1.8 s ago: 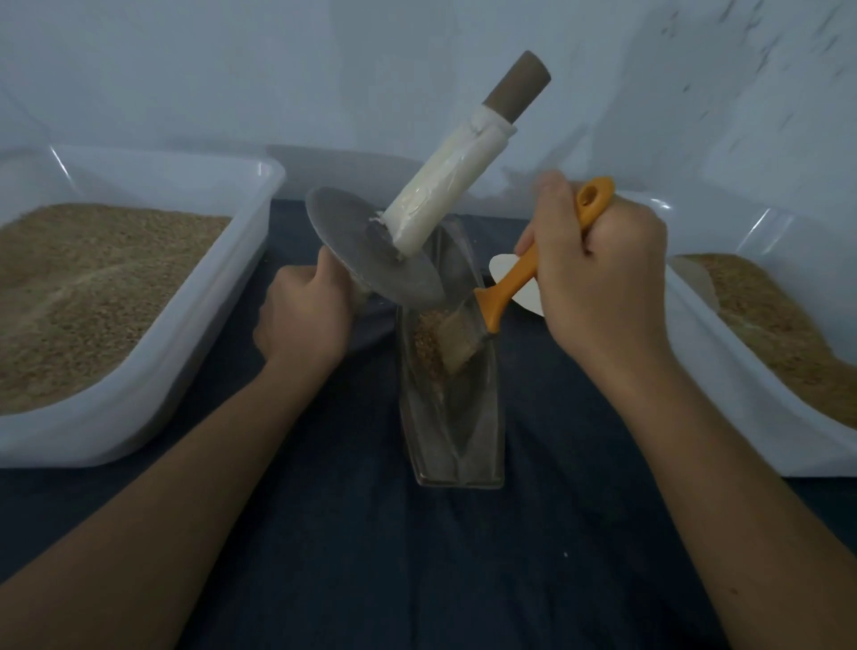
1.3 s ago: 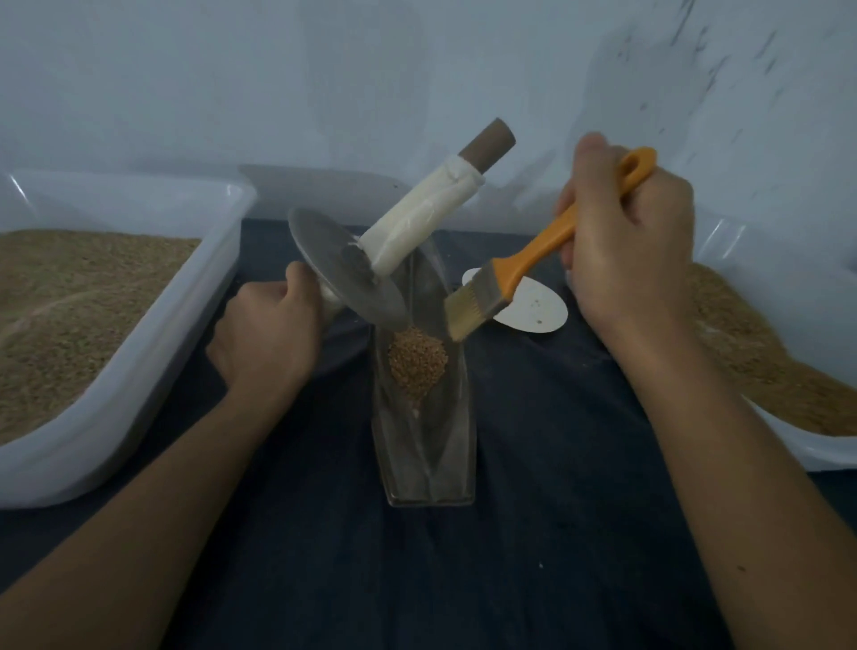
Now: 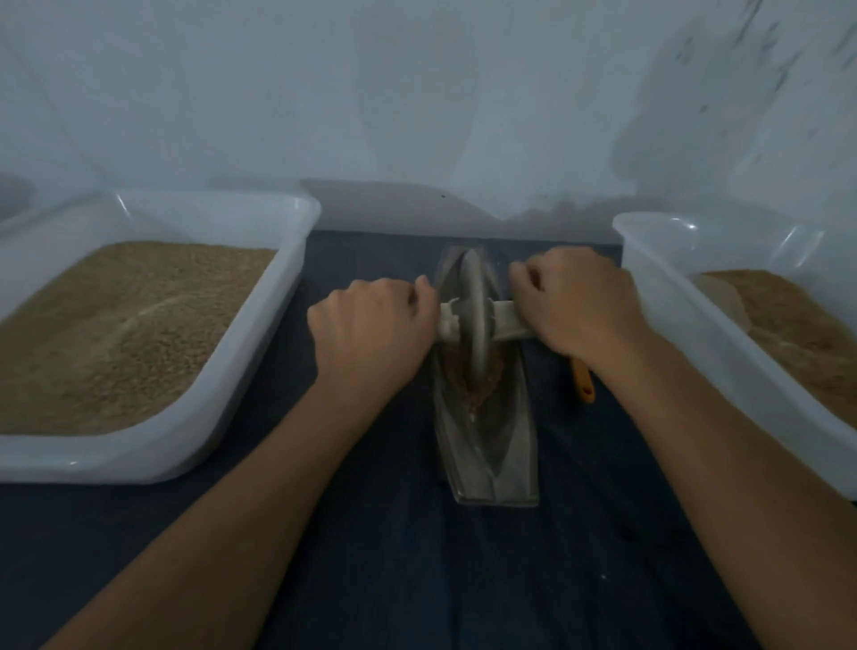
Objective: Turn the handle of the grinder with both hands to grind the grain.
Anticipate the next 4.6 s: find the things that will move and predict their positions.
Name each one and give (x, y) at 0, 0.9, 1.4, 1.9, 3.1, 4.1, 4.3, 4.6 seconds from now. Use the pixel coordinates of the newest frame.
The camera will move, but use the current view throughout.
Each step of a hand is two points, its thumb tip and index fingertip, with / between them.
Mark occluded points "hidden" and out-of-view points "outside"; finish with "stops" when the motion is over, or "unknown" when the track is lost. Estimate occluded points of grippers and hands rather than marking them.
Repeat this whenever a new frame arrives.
metal grinding wheel with white-wrapped handle: (475, 319) (473, 289) (476, 331) (479, 340) (481, 307) (475, 305) (476, 282) (478, 343)
left hand: (414, 281)/(390, 339) (430, 252)/(402, 278) (428, 314)/(395, 334) (421, 312)/(398, 339) (420, 289)/(406, 305) (419, 268)/(409, 260) (425, 258)/(411, 278) (423, 310)/(406, 282)
right hand: (520, 259)/(545, 302) (514, 264)/(528, 289) (530, 284)/(553, 337) (540, 298)/(553, 350) (527, 282)/(539, 313) (523, 258)/(524, 285) (524, 253)/(529, 275) (530, 299)/(532, 279)

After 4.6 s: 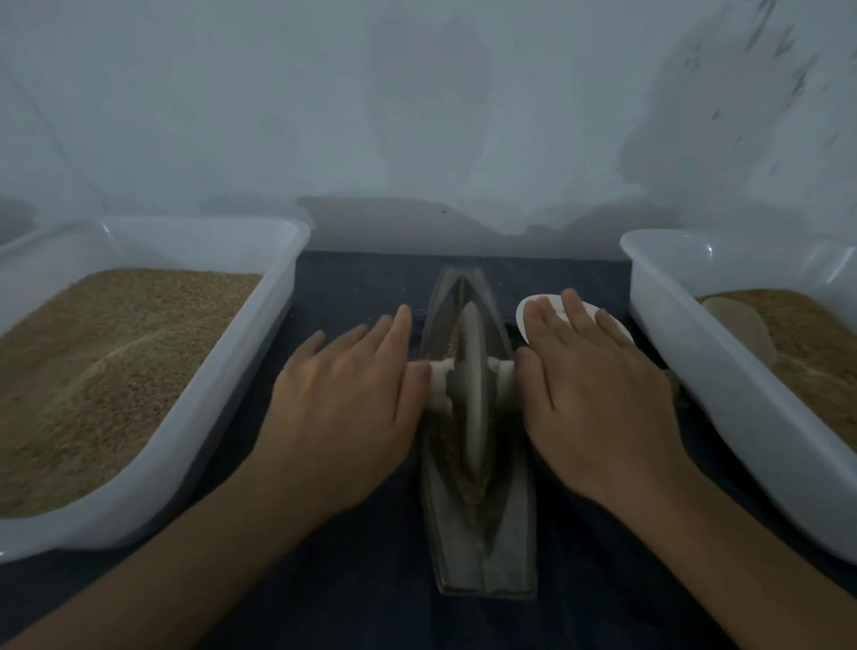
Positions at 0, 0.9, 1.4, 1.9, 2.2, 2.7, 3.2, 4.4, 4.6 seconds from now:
metal grinding wheel with white-wrapped handle: (473, 385) (464, 312) (463, 376) (468, 387) (461, 317) (460, 385) (474, 390) (471, 316) (470, 367)
left hand: (410, 351)/(395, 316) (413, 273)/(397, 263) (412, 348)/(392, 296) (408, 358)/(384, 310) (419, 282)/(406, 258) (413, 358)/(380, 308) (415, 371)/(391, 308) (422, 272)/(406, 296) (402, 347)/(389, 320)
right hand: (528, 339)/(533, 311) (515, 271)/(526, 283) (521, 335)/(528, 310) (525, 343)/(527, 329) (509, 278)/(522, 322) (521, 339)/(526, 336) (535, 356)/(531, 322) (512, 283)/(514, 326) (521, 334)/(515, 316)

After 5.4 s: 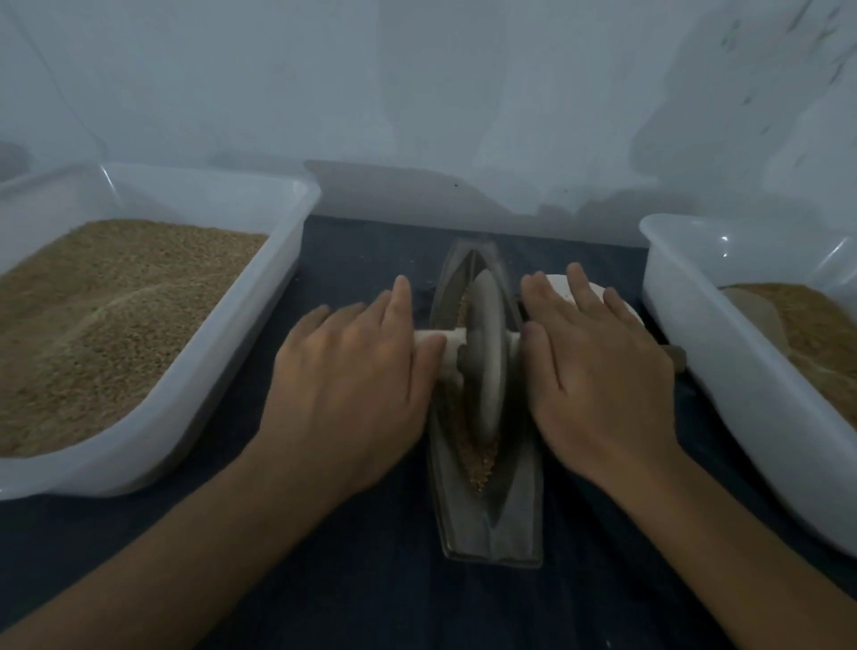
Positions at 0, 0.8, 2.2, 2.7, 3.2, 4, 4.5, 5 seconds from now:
metal grinding wheel with white-wrapped handle: (487, 355) (484, 357) (484, 345) (480, 291) (482, 289) (473, 280) (484, 346) (476, 306)
left hand: (421, 323)/(392, 292) (419, 322)/(396, 283) (415, 313)/(395, 293) (417, 275)/(409, 296) (418, 269)/(409, 289) (414, 266)/(401, 280) (421, 302)/(406, 282) (417, 278)/(404, 286)
right hand: (540, 317)/(535, 286) (539, 319)/(533, 277) (536, 306)/(527, 277) (522, 258)/(521, 246) (526, 246)/(520, 242) (514, 237)/(518, 233) (526, 306)/(526, 272) (515, 266)/(518, 251)

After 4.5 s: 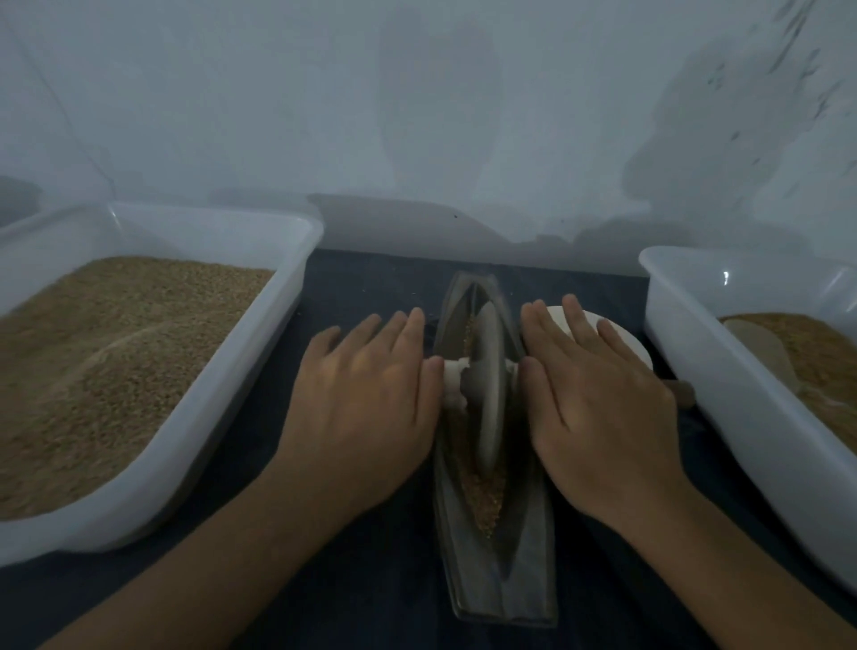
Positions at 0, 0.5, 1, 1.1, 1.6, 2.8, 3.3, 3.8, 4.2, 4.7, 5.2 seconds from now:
metal grinding wheel with white-wrapped handle: (489, 385) (479, 342) (490, 316) (484, 308) (487, 371) (480, 307) (483, 367) (484, 379) (482, 322) (485, 401) (475, 322)
left hand: (424, 342)/(408, 320) (419, 315)/(406, 323) (448, 281)/(426, 250) (447, 275)/(424, 251) (440, 330)/(407, 287) (433, 278)/(416, 300) (436, 339)/(415, 298) (431, 358)/(413, 304) (432, 289)/(416, 297) (438, 372)/(409, 322) (431, 306)/(411, 321)
right hand: (531, 346)/(529, 308) (518, 304)/(520, 286) (525, 278)/(524, 321) (522, 277)/(527, 324) (527, 333)/(523, 312) (518, 278)/(528, 325) (525, 341)/(524, 311) (530, 351)/(527, 321) (519, 286)/(523, 304) (541, 379)/(534, 327) (516, 288)/(521, 302)

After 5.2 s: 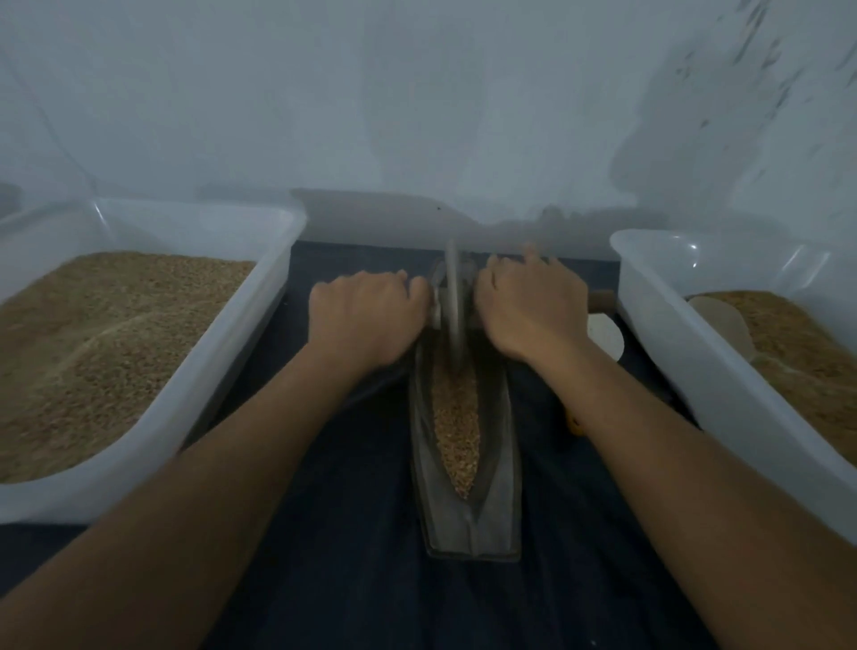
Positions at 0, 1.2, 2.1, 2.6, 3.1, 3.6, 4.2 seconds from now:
metal grinding wheel with white-wrapped handle: (454, 304) (463, 356) (459, 307) (472, 363) (463, 303) (463, 313) (458, 359)
left hand: (411, 290)/(393, 305) (414, 316)/(395, 279) (417, 281)/(399, 298) (419, 338)/(396, 295) (422, 273)/(407, 290) (419, 276)/(406, 286) (407, 330)/(397, 307)
right hand: (491, 269)/(498, 285) (493, 314)/(491, 285) (484, 269)/(494, 250) (506, 333)/(504, 295) (491, 276)/(492, 277) (491, 272)/(490, 285) (491, 320)/(486, 287)

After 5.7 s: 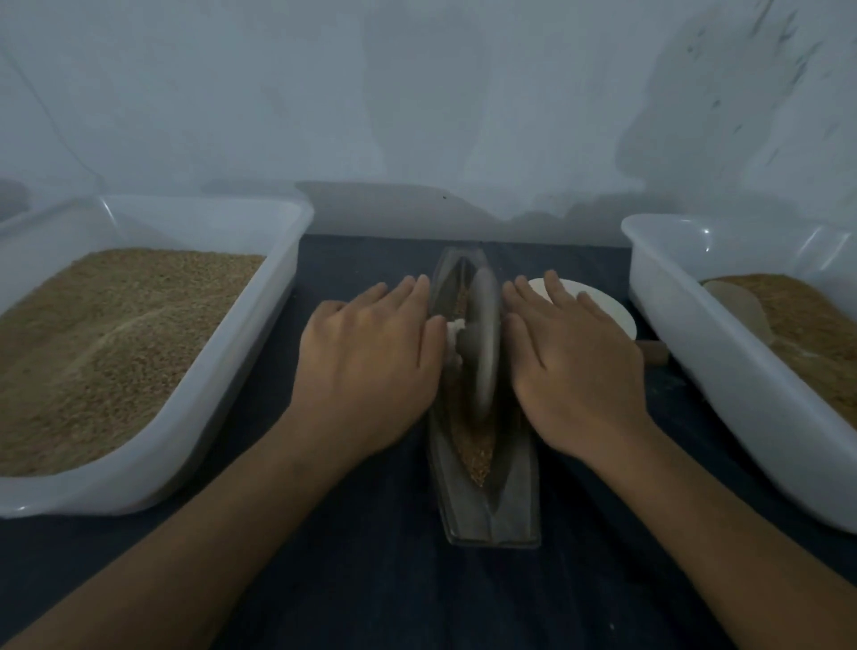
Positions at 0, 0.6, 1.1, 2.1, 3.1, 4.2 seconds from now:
metal grinding wheel with white-wrapped handle: (483, 342) (479, 300) (473, 299) (477, 298) (474, 355) (459, 316)
left hand: (423, 314)/(412, 290) (440, 272)/(413, 291) (432, 257)/(401, 291) (418, 259)/(379, 280) (386, 357)/(369, 356) (378, 290)/(365, 354)
right hand: (516, 312)/(504, 284) (510, 276)/(517, 315) (519, 248)/(543, 294) (540, 268)/(550, 302) (553, 309)/(563, 359) (595, 328)/(609, 342)

